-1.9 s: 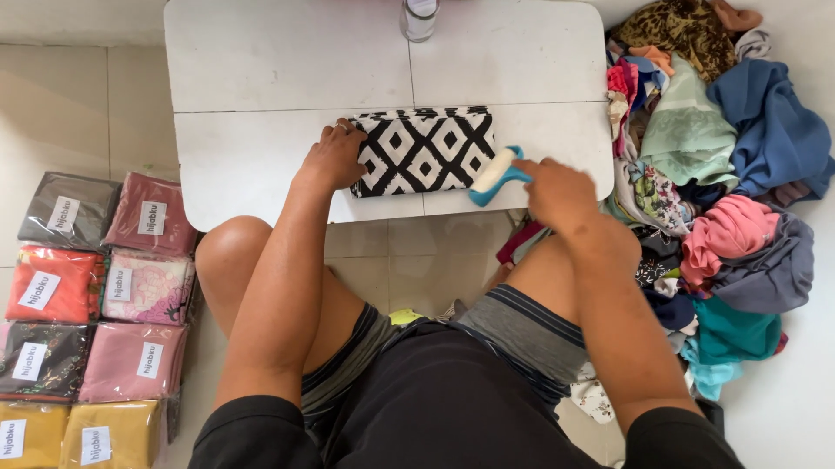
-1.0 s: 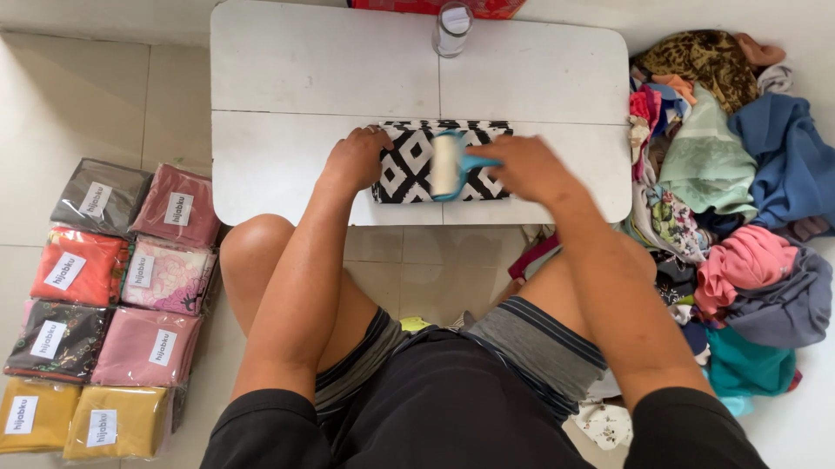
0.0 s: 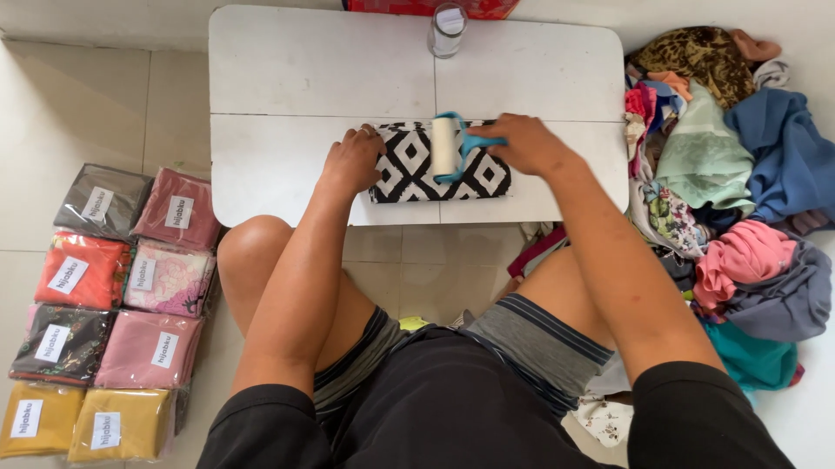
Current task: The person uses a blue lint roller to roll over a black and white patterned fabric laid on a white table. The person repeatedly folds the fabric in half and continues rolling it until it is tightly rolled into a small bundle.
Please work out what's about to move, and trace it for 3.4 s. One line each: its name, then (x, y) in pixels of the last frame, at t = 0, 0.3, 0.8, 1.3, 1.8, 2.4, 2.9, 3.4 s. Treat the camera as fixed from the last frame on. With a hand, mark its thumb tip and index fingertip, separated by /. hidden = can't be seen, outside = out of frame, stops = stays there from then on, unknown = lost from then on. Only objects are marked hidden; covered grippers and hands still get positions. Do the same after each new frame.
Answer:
black and white patterned fabric: (438, 160) (438, 160) (438, 160) (438, 160) (431, 162) (441, 156) (423, 161) (419, 157)
blue lint roller: (453, 146) (546, 157) outside outside stops
left hand: (374, 174)/(379, 156) (377, 172)/(380, 154) (402, 186)/(394, 144) (409, 155)/(399, 120) (461, 142)/(441, 109) (472, 140)/(442, 111) (410, 151)/(397, 145) (418, 174)/(408, 139)
right hand: (493, 149)/(471, 135) (581, 163)/(562, 143) outside (620, 66)/(684, 67) (496, 153)/(506, 158) (484, 131)/(495, 128) (429, 148)/(432, 140) (422, 166)/(418, 134)

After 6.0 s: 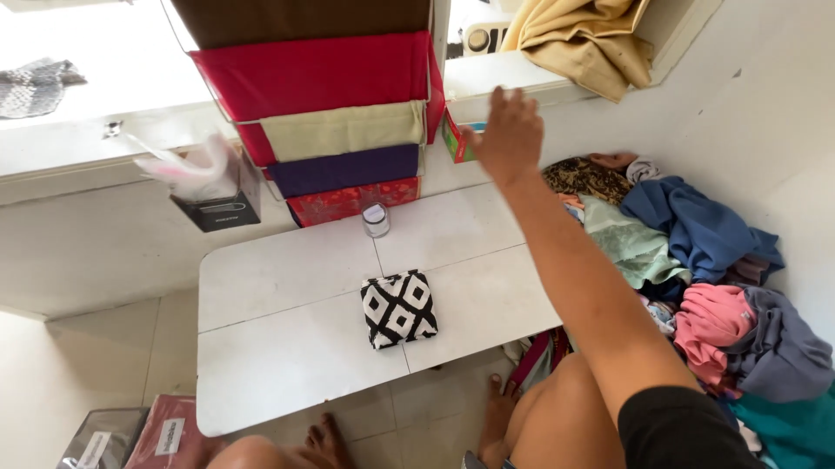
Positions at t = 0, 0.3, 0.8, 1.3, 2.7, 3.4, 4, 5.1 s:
black and white patterned fabric: (399, 309) (399, 309) (399, 309) (399, 309) (381, 289) (383, 289) (361, 278) (359, 282)
blue lint roller: (478, 129) (510, 102) (384, 293) (362, 284) (395, 313) (421, 281) (379, 274) (349, 258)
left hand: (217, 431)/(214, 424) (289, 301)/(287, 282) (336, 356)/(354, 322) (340, 359)/(352, 319) (354, 318)/(353, 277) (343, 298)/(367, 278) (354, 300)/(331, 267) (353, 315)/(329, 272)
right hand: (457, 133)/(495, 97) (538, 97)/(555, 72) (424, 269)/(411, 261) (398, 265)/(378, 256) (426, 297)/(430, 287) (462, 263)/(460, 249) (416, 268)/(410, 252) (380, 253)/(374, 241)

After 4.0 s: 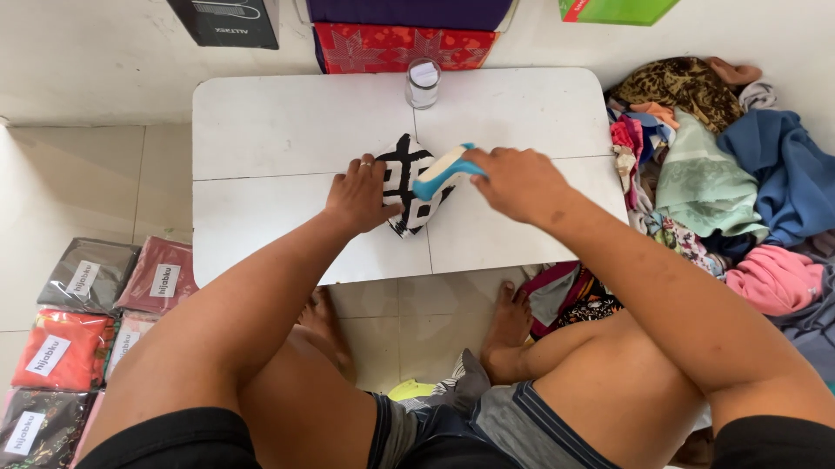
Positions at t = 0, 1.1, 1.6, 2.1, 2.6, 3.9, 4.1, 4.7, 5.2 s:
blue lint roller: (446, 171) (415, 155) (479, 148) (470, 143) (427, 141) (459, 190) (422, 149) (504, 141) (523, 138)
left hand: (399, 207)/(378, 169) (396, 223)/(374, 175) (372, 232)/(395, 195) (431, 210)/(413, 183) (390, 231)/(387, 171) (407, 220)/(388, 164) (405, 219)/(383, 164) (403, 174)/(384, 147) (413, 186)/(397, 167)
right hand: (478, 177)/(471, 160) (438, 157)/(431, 144) (508, 157)/(501, 141) (498, 159)/(493, 138) (457, 158)/(449, 139) (482, 185)/(473, 172) (452, 164)/(443, 145) (535, 157)/(526, 137) (552, 154)/(545, 134)

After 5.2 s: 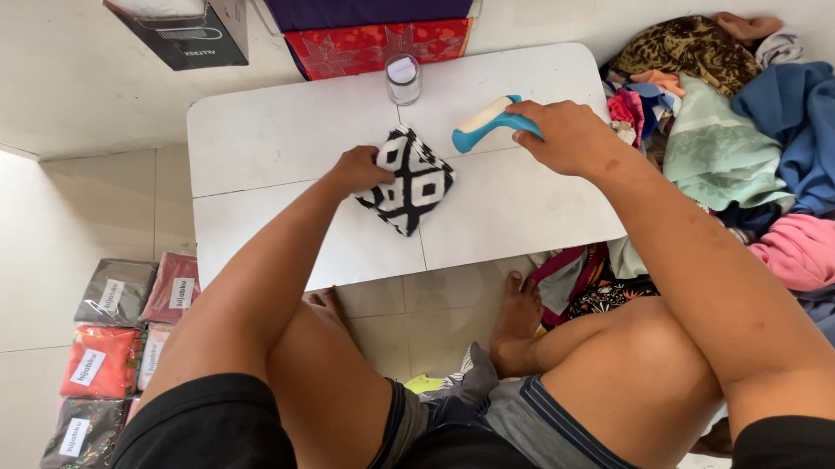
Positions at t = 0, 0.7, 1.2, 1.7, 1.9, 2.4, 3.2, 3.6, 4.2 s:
black and white patterned fabric: (406, 181) (381, 187) (382, 197) (382, 199) (380, 200) (379, 197) (366, 192) (361, 190) (366, 201)
blue lint roller: (491, 122) (495, 110) (376, 157) (383, 162) (365, 148) (365, 173) (366, 224) (351, 228) (328, 175)
left hand: (398, 182)/(382, 165) (402, 234)/(424, 206) (375, 222)/(345, 181) (378, 232)/(344, 182) (378, 231)/(342, 181) (378, 230)/(342, 177) (315, 217)/(326, 171) (309, 213)/(320, 174) (314, 205)/(313, 170)
right hand: (520, 135)/(513, 115) (525, 122)/(516, 97) (408, 166)/(394, 145) (406, 168)/(399, 152) (396, 160)/(383, 143) (396, 181)/(386, 164) (398, 201)/(377, 197) (383, 207)/(364, 200) (351, 182)/(355, 164)

